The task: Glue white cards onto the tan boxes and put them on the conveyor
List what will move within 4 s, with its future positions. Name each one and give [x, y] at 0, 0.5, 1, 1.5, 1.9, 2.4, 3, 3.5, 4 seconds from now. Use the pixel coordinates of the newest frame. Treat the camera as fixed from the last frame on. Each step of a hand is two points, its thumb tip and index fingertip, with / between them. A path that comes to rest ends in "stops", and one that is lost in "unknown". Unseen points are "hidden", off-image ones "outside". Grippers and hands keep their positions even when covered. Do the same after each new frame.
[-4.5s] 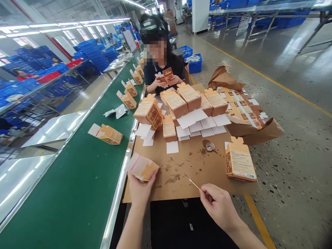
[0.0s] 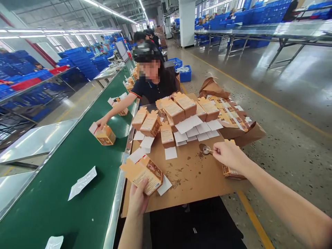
cotton swab: [210, 151] [210, 149] [175, 188] [188, 186] [192, 194] [188, 194] [201, 187] [208, 151] [214, 152]
tan carton with white flap: [147, 174] [154, 170] [159, 170] [165, 174] [146, 173] [87, 191] [118, 133] stops
tan carton with white flap: [150, 124] [150, 124] [150, 124] [150, 124] [150, 124] [150, 124] [150, 123] [149, 178] [147, 184]
left hand: [144, 176]/[141, 167] [158, 175]/[150, 168] [164, 174]/[153, 167] [168, 180]/[154, 171] [150, 177]/[132, 176] [107, 186]/[78, 198] [151, 132]/[138, 123] [146, 192]/[132, 184] [141, 184]/[143, 177]
right hand: [216, 153]/[220, 156] [212, 150]/[216, 154] [179, 191]/[182, 202] [194, 190]/[196, 202] [198, 199]/[203, 210] [193, 198]/[198, 208] [208, 188]/[211, 200] [213, 152]/[217, 157] [219, 155]/[225, 162]

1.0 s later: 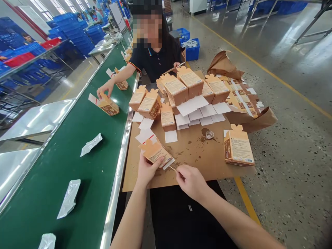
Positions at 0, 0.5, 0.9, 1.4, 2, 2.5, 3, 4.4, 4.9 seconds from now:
cotton swab: [174, 169] [188, 168] [191, 176] [187, 176] [200, 171] [211, 137] [217, 137] [192, 168] [196, 165]
tan carton with white flap: [156, 152] [161, 157] [141, 155] [89, 168] [111, 88] stops
tan carton with white flap: [150, 104] [150, 104] [150, 104] [150, 104] [149, 104] [148, 160] [145, 165] [98, 173] [103, 129]
left hand: [164, 156]/[153, 149] [168, 162]/[154, 153] [150, 159]/[132, 157] [109, 164]/[84, 173] [151, 114]/[137, 104] [146, 172]/[133, 163] [141, 164]/[144, 158] [120, 171]/[91, 178] [101, 174]/[67, 185]
right hand: [178, 173]/[180, 182] [193, 172]/[194, 183] [196, 181]/[200, 190] [191, 180]/[196, 188] [208, 173]/[209, 184] [216, 138]/[220, 143] [223, 142]/[228, 148] [198, 170]/[200, 181] [201, 167]/[202, 177]

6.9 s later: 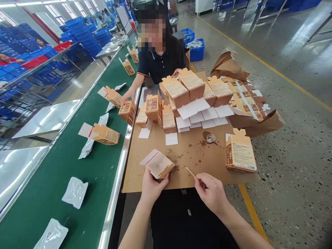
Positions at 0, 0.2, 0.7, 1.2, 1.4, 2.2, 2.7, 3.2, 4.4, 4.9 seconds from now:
cotton swab: [191, 173] [192, 172] [190, 172] [198, 171] [200, 171] [197, 170] [179, 180] [180, 175] [202, 167] [222, 142]
tan carton with white flap: [160, 165] [156, 163] [88, 173] [106, 96] stops
tan carton with white flap: [153, 107] [153, 107] [153, 107] [153, 107] [153, 104] [153, 159] [144, 159] [146, 164] [105, 135] [105, 135]
tan carton with white flap: hidden hidden hidden hidden hidden hidden [126, 112] [126, 112] [126, 112] [118, 127]
left hand: [168, 173]/[159, 164] [161, 171]/[152, 164] [109, 173]/[95, 175] [136, 123]/[130, 121] [161, 104]/[150, 103] [153, 162]/[146, 153] [149, 163]/[146, 157] [158, 170]/[146, 164] [113, 178]/[84, 188] unknown
right hand: [197, 177]/[197, 188] [197, 176]/[198, 187] [194, 176]/[197, 186] [203, 176]/[204, 184] [205, 175]/[205, 185] [202, 174]/[203, 184] [186, 183]/[189, 195] [186, 178]/[188, 190] [209, 172]/[209, 177] [232, 145]/[232, 152]

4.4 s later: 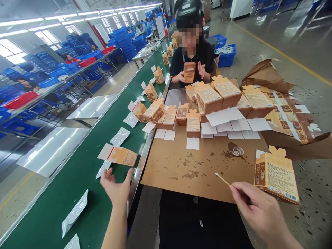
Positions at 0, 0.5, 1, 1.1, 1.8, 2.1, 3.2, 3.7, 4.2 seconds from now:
cotton swab: [224, 180] [253, 157] [243, 152] [241, 152] [201, 180] [198, 179] [211, 180] [224, 186] [221, 186]
tan carton with white flap: [155, 111] [148, 123] [136, 144] [133, 150] [169, 160] [171, 161] [116, 164] [139, 121] [139, 121]
tan carton with white flap: hidden [167, 109] [167, 109] [167, 109] [167, 109] [167, 109] [167, 109] [167, 109] [153, 120]
right hand: [233, 187]/[231, 193] [267, 164]/[264, 172] [254, 154]/[258, 164] [249, 153]/[253, 162] [209, 183]/[210, 196] [204, 183]/[205, 195] [218, 185]/[218, 194] [230, 191]/[229, 199] [230, 190]/[228, 201]

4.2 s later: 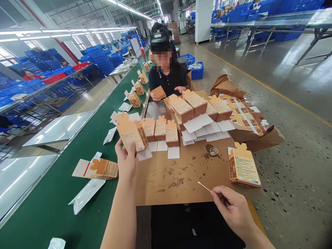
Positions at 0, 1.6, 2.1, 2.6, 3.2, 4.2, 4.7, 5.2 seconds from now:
cotton swab: [205, 187] [197, 192] [202, 185] [203, 183] [187, 196] [203, 190] [189, 183] [201, 183]
tan carton with white flap: [132, 135] [101, 194] [114, 144] stops
tan carton with white flap: hidden [157, 124] [157, 124] [157, 123] [163, 171] [137, 181] [94, 186] [119, 143]
left hand: [133, 140]/[128, 138] [120, 192]/[88, 204] [100, 203]/[53, 223] [158, 122]/[154, 125] [171, 176]/[162, 170] [147, 188]/[125, 190] [105, 195]/[78, 202] [144, 124]/[137, 126]
right hand: [212, 190]/[213, 201] [203, 197]/[205, 209] [207, 191]/[209, 200] [209, 187]/[210, 198] [191, 198]/[194, 211] [210, 195]/[211, 208] [197, 187]/[198, 198] [207, 187]/[208, 198]

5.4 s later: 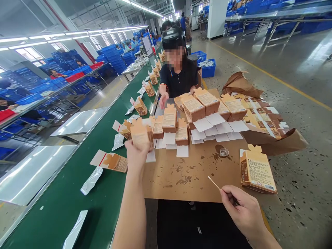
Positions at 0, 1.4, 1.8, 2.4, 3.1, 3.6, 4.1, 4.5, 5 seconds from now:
cotton swab: [215, 184] [204, 195] [204, 193] [227, 151] [237, 160] [222, 179] [209, 187] [190, 188] [207, 183]
tan carton with white flap: [142, 135] hidden [113, 189] [115, 173] stops
tan carton with white flap: [170, 118] [170, 118] [170, 118] [170, 118] [168, 120] [164, 141] [163, 168] [166, 165] [173, 173]
right hand: [221, 190]/[221, 200] [211, 200]/[211, 214] [214, 197]/[212, 207] [230, 149]/[233, 158] [250, 164]/[246, 170] [235, 182]/[233, 189] [218, 188]/[216, 197] [197, 190]/[194, 200] [215, 189]/[212, 196]

